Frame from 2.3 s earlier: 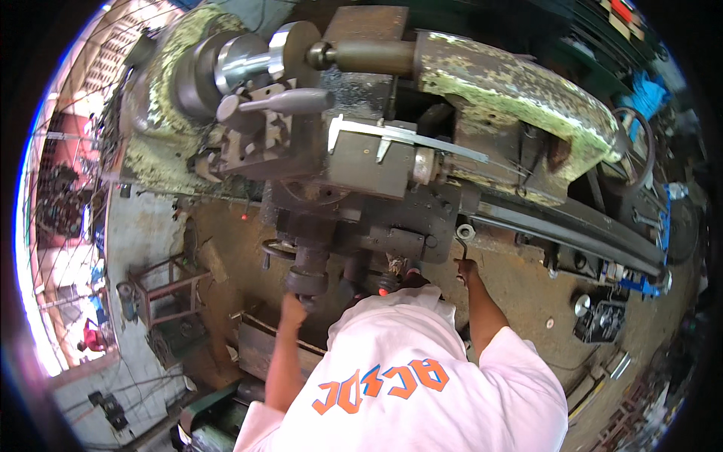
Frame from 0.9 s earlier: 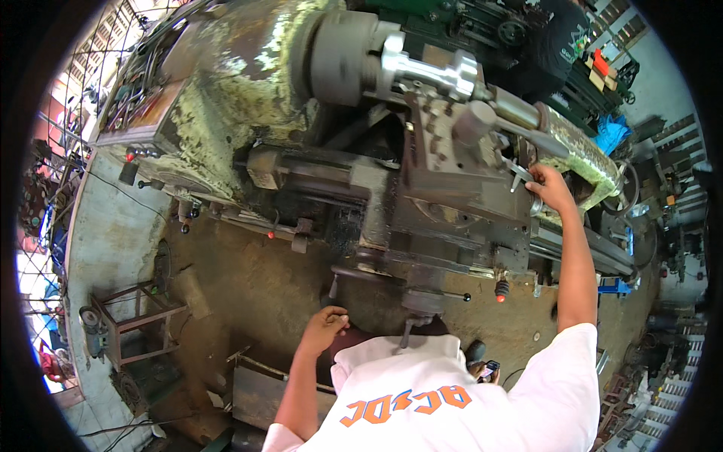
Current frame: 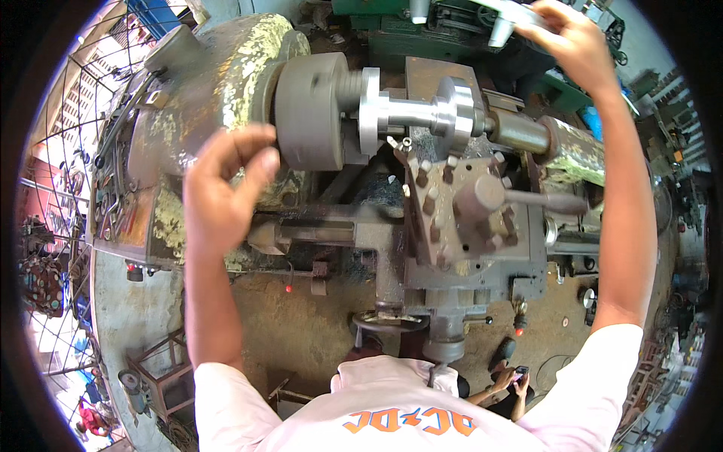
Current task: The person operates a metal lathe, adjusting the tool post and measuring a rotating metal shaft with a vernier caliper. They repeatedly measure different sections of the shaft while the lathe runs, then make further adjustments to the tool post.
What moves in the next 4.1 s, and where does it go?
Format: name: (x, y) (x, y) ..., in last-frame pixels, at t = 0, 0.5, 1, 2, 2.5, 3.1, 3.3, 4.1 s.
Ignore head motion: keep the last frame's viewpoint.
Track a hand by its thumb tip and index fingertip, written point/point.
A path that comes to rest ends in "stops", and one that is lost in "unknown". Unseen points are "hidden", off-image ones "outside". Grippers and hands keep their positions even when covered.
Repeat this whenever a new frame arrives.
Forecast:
steel vernier caliper: (508, 14) (420, 38) (424, 59) (426, 65) (417, 63) stops
left hand: (270, 160)/(268, 141) (348, 41)/(352, 29) (359, 71)/(356, 59) (351, 63)/(353, 57) stops
right hand: (523, 33)/(531, 23) (435, 47)/(441, 34) (427, 70)/(431, 58) (430, 74)/(431, 65) (424, 79)/(428, 73) (419, 77)/(424, 73) (420, 79)/(425, 73) (424, 84)/(423, 72)

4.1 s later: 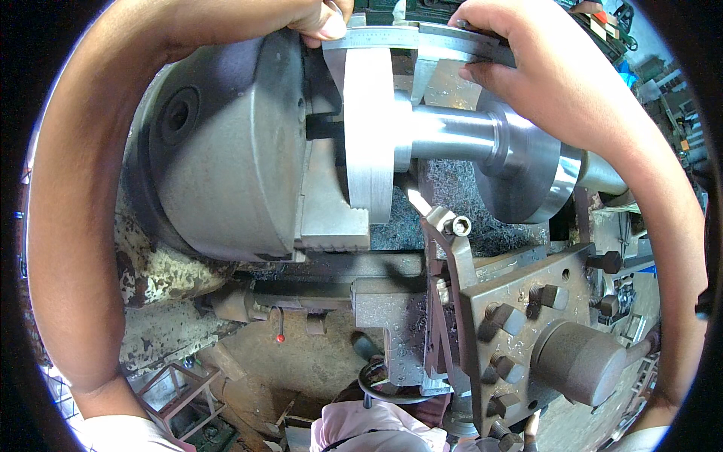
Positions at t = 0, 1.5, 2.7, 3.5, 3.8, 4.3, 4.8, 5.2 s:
steel vernier caliper: (432, 42) (433, 41) (437, 18) (593, 46) (589, 59) (576, 83) stops
left hand: (332, 28)/(326, 26) (336, 29)/(327, 24) outside outside (537, 12)/(528, 10) (530, 48)/(517, 41) (502, 43)/(496, 39) (517, 50)/(510, 44)
right hand: (488, 78)/(485, 52) (479, 77)/(488, 56) (491, 38)/(503, 28) (610, 82)/(610, 77) (603, 101)/(613, 100) (586, 116)/(585, 118) stops

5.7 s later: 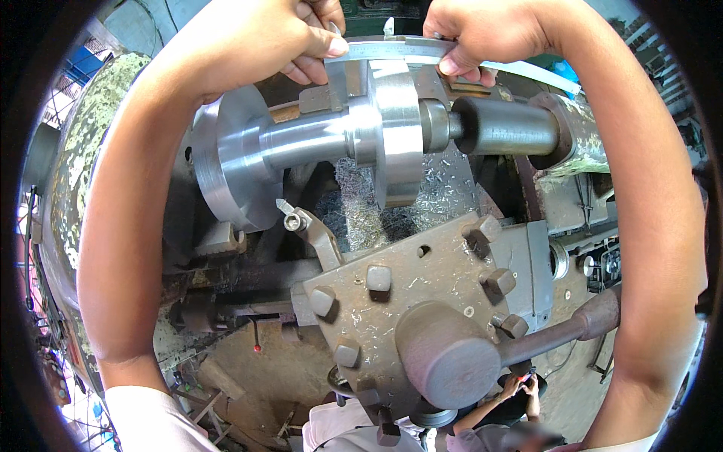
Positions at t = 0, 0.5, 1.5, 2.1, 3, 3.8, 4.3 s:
steel vernier caliper: (423, 51) (421, 51) (423, 51) (420, 50) outside outside outside
left hand: (341, 42)/(331, 39) (344, 41)/(335, 36) (348, 38)/(339, 34) (340, 40)/(332, 37) outside outside outside
right hand: (443, 74)/(463, 78) (444, 74)/(461, 77) (447, 72)/(466, 77) (446, 72)/(464, 75) (448, 19)/(471, 30) (442, 17)/(461, 20) (437, 16)/(459, 18)

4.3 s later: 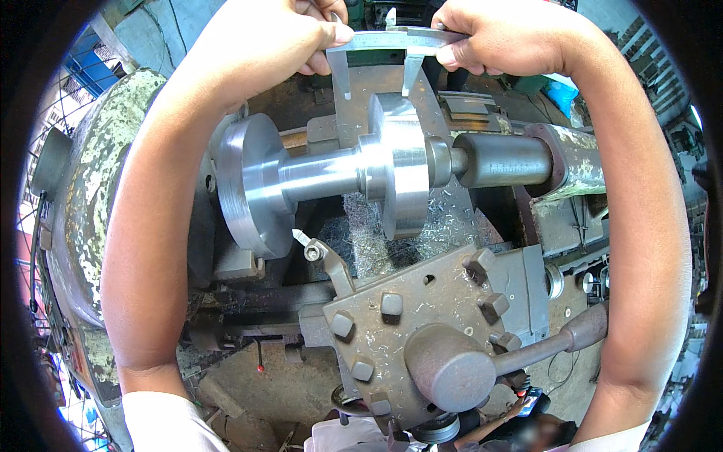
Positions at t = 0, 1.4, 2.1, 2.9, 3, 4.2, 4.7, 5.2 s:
steel vernier caliper: (420, 40) (419, 39) (297, 23) (281, 115) (282, 114) (282, 110) outside hidden
left hand: (347, 28)/(342, 26) (348, 30)/(344, 28) (206, 35)/(204, 32) (225, 125)/(212, 118) (224, 125)/(211, 118) (221, 125)/(212, 119) outside unknown
right hand: (442, 62)/(461, 60) (438, 61)/(459, 59) (339, 47)/(348, 15) (330, 111)/(336, 92) (331, 111)/(337, 93) (327, 107)/(333, 89) outside outside

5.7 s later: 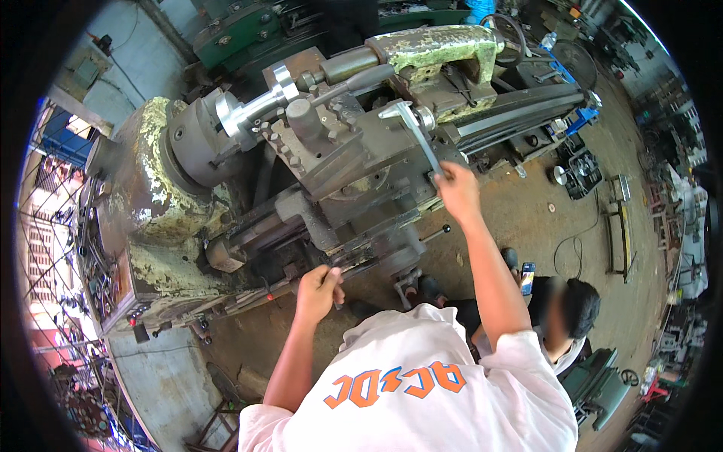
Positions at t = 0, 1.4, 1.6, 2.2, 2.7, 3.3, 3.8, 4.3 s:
cross-slide crank with round dial: (401, 260) (404, 278) (412, 276) (428, 284) stops
metal carriage handwheel: (348, 269) (351, 281) (357, 280) (367, 282) stops
left hand: (337, 270)/(339, 284) (334, 297)/(333, 304) (336, 282)/(339, 293) (343, 283)/(352, 288) (342, 285)/(349, 290) (342, 285)/(344, 292) stops
right hand: (438, 176)/(441, 171) (435, 296)/(428, 291) (409, 306)/(413, 299) (404, 308)/(401, 313) (409, 312)/(409, 315) (434, 297)/(432, 298) (406, 319)/(404, 317) (439, 294)/(437, 302)

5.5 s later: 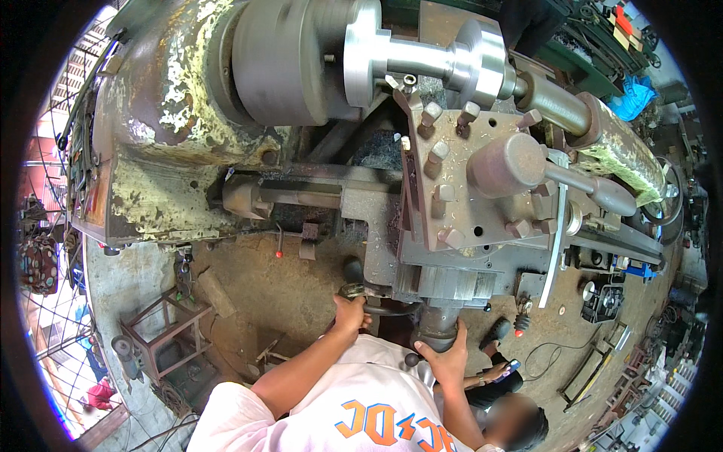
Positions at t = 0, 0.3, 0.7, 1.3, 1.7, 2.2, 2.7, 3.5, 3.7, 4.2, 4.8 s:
cross-slide crank with round dial: (435, 338) (435, 338) (436, 337) (425, 339) (420, 336) (426, 333) (419, 326) (425, 323) (420, 321) stops
thin lever with black ball knob: (481, 306) (481, 306) (481, 306) (479, 307) (462, 300) (457, 294) (465, 297) hidden hidden hidden hidden
left hand: (361, 296)/(353, 299) (357, 294)/(348, 297) (360, 295)/(349, 297) (402, 329)/(388, 302) (418, 343)/(417, 318) (421, 339)/(423, 315) (421, 327)/(408, 305) (439, 331)/(404, 307) (434, 333)/(393, 311) (438, 337)/(391, 319) (440, 333)/(393, 319)
right hand: (417, 345)/(459, 320) (417, 344)/(458, 320) (421, 345)/(454, 318) (459, 315)/(461, 310) (465, 294)/(467, 297) (462, 286)/(462, 290) (514, 285)/(509, 288) (486, 319)/(489, 313) (485, 323)/(490, 317) stops

